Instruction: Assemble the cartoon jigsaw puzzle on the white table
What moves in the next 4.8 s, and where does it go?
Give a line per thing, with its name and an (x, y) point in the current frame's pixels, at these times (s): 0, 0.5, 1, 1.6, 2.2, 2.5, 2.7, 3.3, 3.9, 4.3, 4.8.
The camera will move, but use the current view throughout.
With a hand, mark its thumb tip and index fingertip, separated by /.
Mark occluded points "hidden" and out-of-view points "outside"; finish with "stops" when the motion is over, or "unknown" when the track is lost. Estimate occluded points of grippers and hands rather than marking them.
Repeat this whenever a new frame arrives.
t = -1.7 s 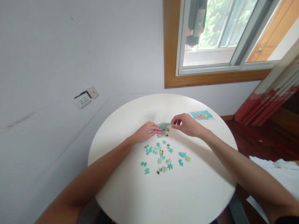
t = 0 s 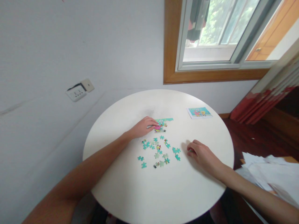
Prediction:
yellow-green puzzle piece: (189, 151) (177, 116) (170, 119) (168, 123) stops
right hand: (190, 152)/(188, 154) (177, 117)/(175, 115) (170, 119)/(170, 120) (169, 122)/(168, 123) (169, 124)/(167, 125) (169, 123)/(167, 124) (168, 123)/(166, 122) (169, 121)/(168, 121) (170, 124)/(168, 125) (167, 125)/(165, 127) (161, 149)/(158, 151)

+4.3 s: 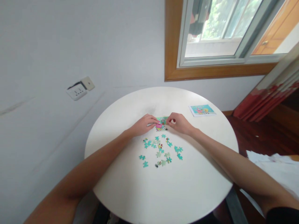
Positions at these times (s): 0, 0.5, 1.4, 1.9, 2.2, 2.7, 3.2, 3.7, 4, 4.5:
yellow and black puzzle piece: (160, 146) (160, 145) (165, 124) (168, 125) stops
right hand: (169, 123)/(167, 125) (162, 147)/(159, 150) (165, 124)/(164, 125) (170, 124)/(170, 125) (169, 125)/(169, 126) (171, 125)/(169, 124) (170, 124)/(169, 125) (175, 122)/(167, 124) stops

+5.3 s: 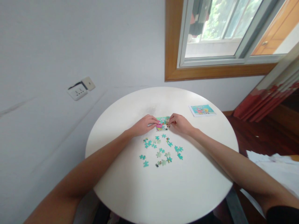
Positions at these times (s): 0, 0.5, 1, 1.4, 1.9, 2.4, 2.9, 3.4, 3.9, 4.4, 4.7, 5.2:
teal puzzle piece with yellow and dark marks: (167, 140) (168, 139) (169, 139) (168, 138) (169, 136) (169, 123) (167, 125) stops
left hand: (157, 125)/(160, 125) (157, 125)/(160, 125) (157, 125)/(160, 125) (157, 125)/(160, 125) (157, 125)/(160, 126) (160, 128)/(165, 127) stops
right hand: (174, 124)/(168, 126) (172, 138)/(167, 140) (174, 137)/(172, 139) (172, 139)/(170, 141) (173, 136)/(170, 139) (170, 123)/(169, 123) (167, 124)/(166, 126) stops

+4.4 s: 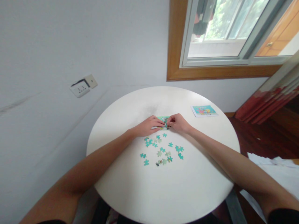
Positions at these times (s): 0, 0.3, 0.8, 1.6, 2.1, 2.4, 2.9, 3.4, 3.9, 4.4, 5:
left hand: (161, 129)/(166, 128) (161, 129)/(166, 128) (161, 129)/(166, 128) (161, 129)/(166, 128) (162, 129)/(166, 128) (162, 129)/(167, 128) (162, 129)/(168, 126) (163, 129)/(168, 125) (163, 130)/(169, 126) (164, 131)/(170, 127) (157, 122)/(160, 120)
right hand: (168, 124)/(168, 126) (169, 124)/(168, 126) (169, 124)/(168, 126) (168, 125)/(167, 125) (167, 125)/(167, 125) (169, 124)/(168, 125) (171, 123)/(168, 125) (176, 120)/(169, 121) (179, 118)/(173, 119) (181, 117)/(175, 117) (171, 125)/(167, 126)

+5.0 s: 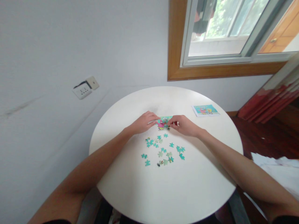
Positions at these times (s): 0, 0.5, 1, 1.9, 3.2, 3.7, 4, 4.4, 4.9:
teal puzzle piece with a dark and yellow tip: (148, 139) (148, 139) (147, 138) (150, 129) (160, 123) (163, 123) (169, 122) (174, 122) (173, 123)
left hand: (157, 122)/(161, 120) (151, 128)/(152, 129) (148, 143)/(151, 140) (150, 130)/(151, 131) (161, 124)/(162, 124) (163, 127)/(165, 122) (161, 122)/(164, 122) (162, 126)/(165, 127) (162, 127)/(165, 128)
right hand: (172, 125)/(168, 126) (171, 126)/(166, 128) (172, 122)/(170, 125) (175, 119)/(174, 122) (173, 120)/(171, 121) (163, 127)/(165, 128) (169, 124)/(166, 123) (175, 121)/(175, 122) (173, 124)/(173, 125)

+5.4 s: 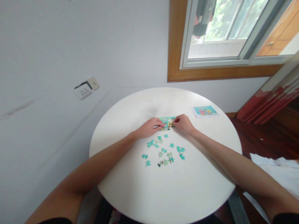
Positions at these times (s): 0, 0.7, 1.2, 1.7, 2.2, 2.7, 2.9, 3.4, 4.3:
pale green puzzle piece with a black tip: (160, 164) (160, 164) (160, 164) (160, 164) (160, 164) (159, 164) (159, 165) (160, 140) (171, 128)
right hand: (174, 124)/(174, 125) (175, 122)/(174, 123) (174, 124)/(173, 125) (171, 127)/(171, 130) (174, 158)/(176, 161) (160, 166)/(162, 166) (162, 165)/(161, 166) (162, 140)/(161, 143) (172, 127)/(171, 128)

